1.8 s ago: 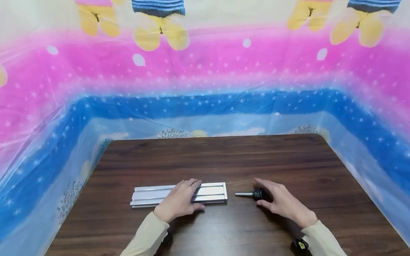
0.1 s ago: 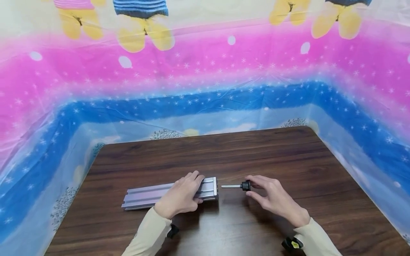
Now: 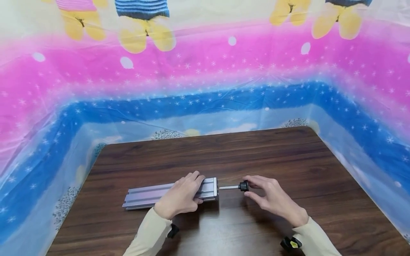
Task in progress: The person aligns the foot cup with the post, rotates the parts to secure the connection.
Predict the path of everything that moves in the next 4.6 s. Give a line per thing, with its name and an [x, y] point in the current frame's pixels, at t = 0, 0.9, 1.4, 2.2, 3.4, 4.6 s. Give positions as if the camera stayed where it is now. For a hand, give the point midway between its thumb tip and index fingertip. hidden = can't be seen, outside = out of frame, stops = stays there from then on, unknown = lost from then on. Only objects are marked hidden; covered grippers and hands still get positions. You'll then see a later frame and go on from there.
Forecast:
left hand: [199, 186] [204, 189] [205, 189] [205, 189] [204, 193] [203, 192]

